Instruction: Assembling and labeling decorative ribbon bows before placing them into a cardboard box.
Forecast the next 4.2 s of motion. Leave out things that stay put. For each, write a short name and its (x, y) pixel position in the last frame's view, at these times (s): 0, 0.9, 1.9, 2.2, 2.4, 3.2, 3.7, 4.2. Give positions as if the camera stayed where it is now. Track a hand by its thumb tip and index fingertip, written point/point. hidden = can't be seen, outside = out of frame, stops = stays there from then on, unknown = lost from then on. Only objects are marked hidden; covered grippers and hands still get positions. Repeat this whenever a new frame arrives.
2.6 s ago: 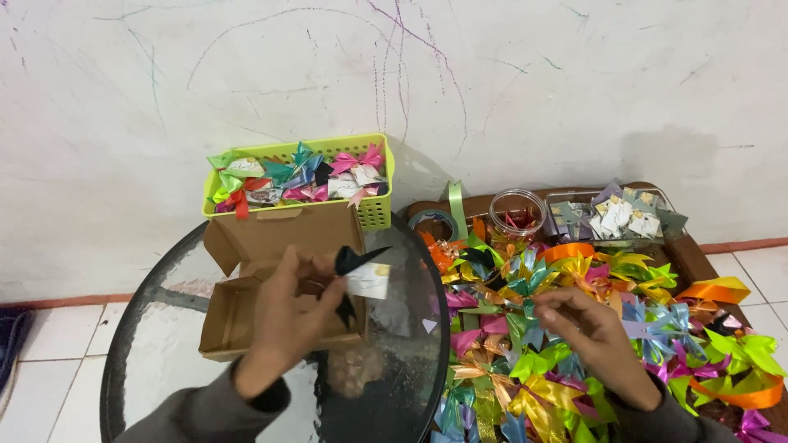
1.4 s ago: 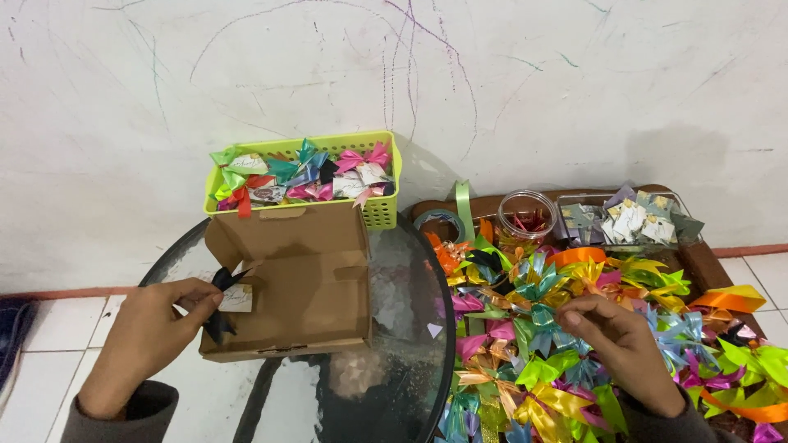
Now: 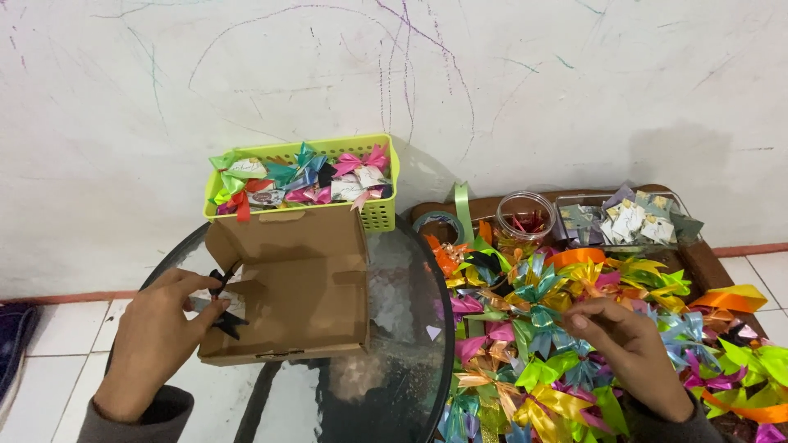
small white label card: hidden hidden hidden hidden hidden hidden (662, 212) (502, 333)
left hand: (222, 305)/(213, 295) (480, 433)/(470, 425) outside/(487, 440) (487, 435)/(486, 431) (486, 434)/(483, 427) (488, 429)/(476, 422) (486, 429)/(474, 422) (489, 373)/(489, 355)
right hand: (578, 323)/(566, 322) (560, 322)/(556, 315) (532, 340)/(529, 328) (581, 307)/(566, 303) (642, 247)/(633, 240) (655, 234)/(659, 213) (670, 201)/(675, 186) (504, 312)/(496, 280)

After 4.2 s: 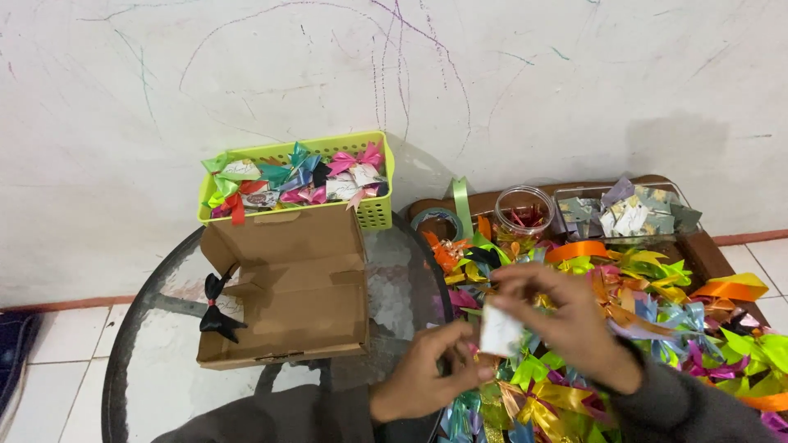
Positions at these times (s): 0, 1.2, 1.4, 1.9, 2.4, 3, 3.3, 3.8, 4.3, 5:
black ribbon bow: (484, 258) (484, 258) (484, 258) (484, 258) (482, 257) (525, 242) (543, 250) (513, 302) (478, 319) (465, 305)
small white label card: (500, 331) (467, 325) (461, 314) (445, 304) (454, 308) (443, 323) (441, 322) (440, 324) (438, 326) (427, 318)
neon green ribbon strip: (489, 247) (489, 247) (489, 247) (489, 247) (493, 242) (499, 234) (445, 269) stops
left hand: (488, 371)/(487, 353) (465, 333)/(462, 346) (458, 325)/(451, 325) (448, 319)/(430, 326) (455, 323)/(457, 302) (462, 324)/(445, 327) (460, 325)/(444, 324) (457, 325)/(469, 317) (465, 331)/(466, 323) (452, 317)/(459, 314)
right hand: (501, 309)/(493, 278) (484, 311)/(472, 310) (494, 278)/(487, 264) (488, 283)/(486, 265) (497, 265)/(489, 245) (535, 243)/(524, 240) (553, 246)/(537, 238) (516, 293)/(498, 290) (487, 322)/(468, 305) (471, 320)/(464, 319)

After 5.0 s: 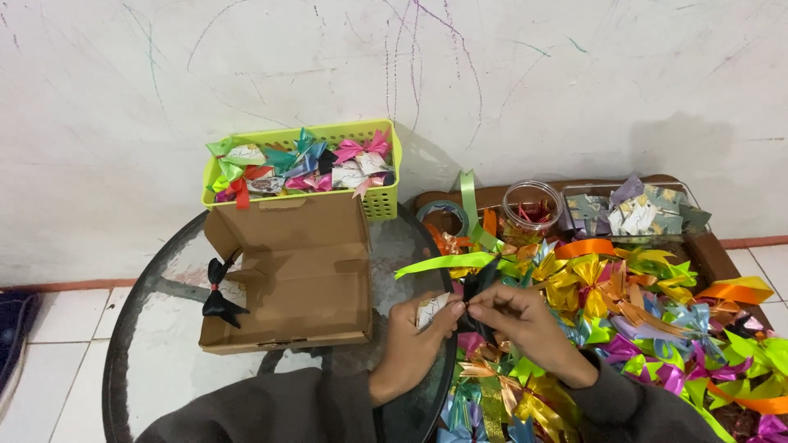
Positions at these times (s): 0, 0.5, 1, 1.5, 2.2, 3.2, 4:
black ribbon bow: (474, 299) (475, 299) (472, 300) (469, 300) (474, 302) (489, 291) (479, 296)
small white label card: (432, 310) (430, 311) (430, 308) (431, 308) (433, 307) (460, 295) (465, 295)
left hand: (458, 310)/(464, 308) (461, 312)/(461, 314) (457, 310)/(461, 312) (455, 310)/(460, 310) (458, 307)/(461, 306) (445, 296)/(456, 282) (460, 315)/(465, 294)
right hand: (475, 314)/(468, 313) (472, 317)/(469, 316) (473, 317)/(473, 323) (473, 317)/(472, 312) (478, 317)/(476, 319) (494, 299)/(491, 301) (480, 310)/(477, 309)

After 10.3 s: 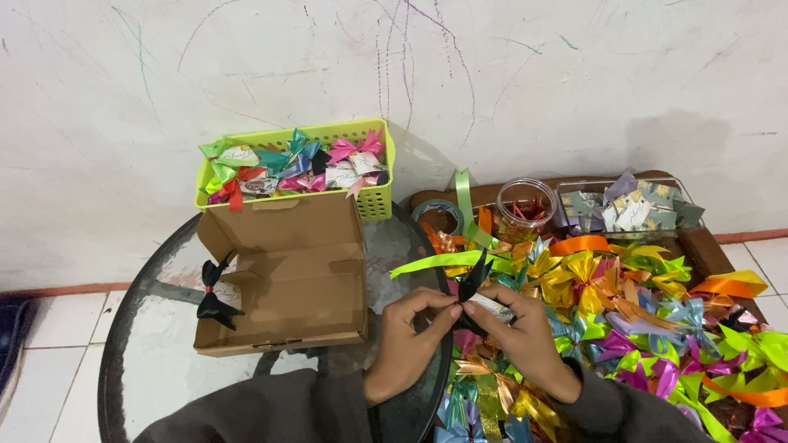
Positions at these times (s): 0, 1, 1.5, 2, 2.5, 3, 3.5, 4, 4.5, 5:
small white label card: (491, 308) (497, 305) (490, 316) (474, 315) (485, 312) (480, 310) (484, 309) (480, 308) (478, 300) (479, 299)
right hand: (471, 310)/(470, 310) (475, 309)/(476, 306) (471, 322)/(472, 319) (468, 327)/(465, 319) (475, 322)/(466, 309) (478, 308)/(472, 298) (480, 304)/(473, 298) (481, 301)/(469, 297) (478, 306)/(469, 292) (480, 306)/(470, 291)

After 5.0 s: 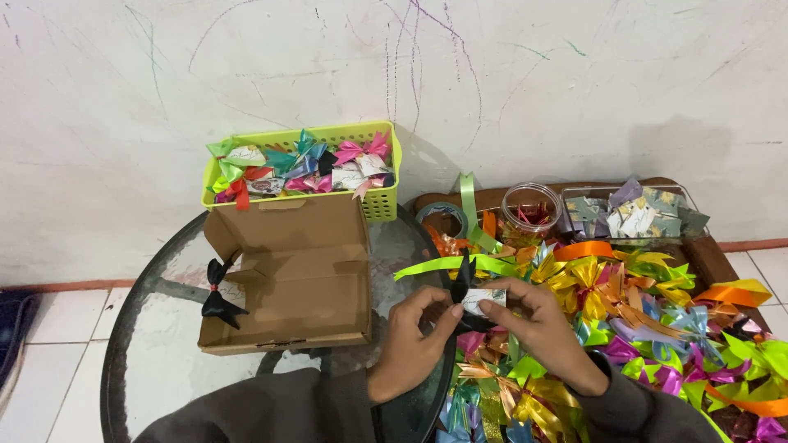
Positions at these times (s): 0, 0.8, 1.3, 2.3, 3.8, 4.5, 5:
black ribbon bow: (462, 298) (467, 302) (413, 312) (205, 325) (202, 323) (206, 317) (202, 325)
small white label card: (484, 303) (488, 315) (436, 318) (224, 329) stops
left hand: (458, 311)/(454, 311) (463, 321)/(459, 315) (402, 330)/(404, 321) (197, 328)/(191, 334) (223, 323)/(179, 313) (235, 316)/(153, 262) (347, 377)/(332, 380)
right hand: (485, 310)/(474, 294) (501, 307)/(496, 279) (628, 308)/(620, 284) (630, 304)/(619, 292) (636, 306)/(624, 295) (639, 305)/(627, 294) (624, 303)/(611, 293)

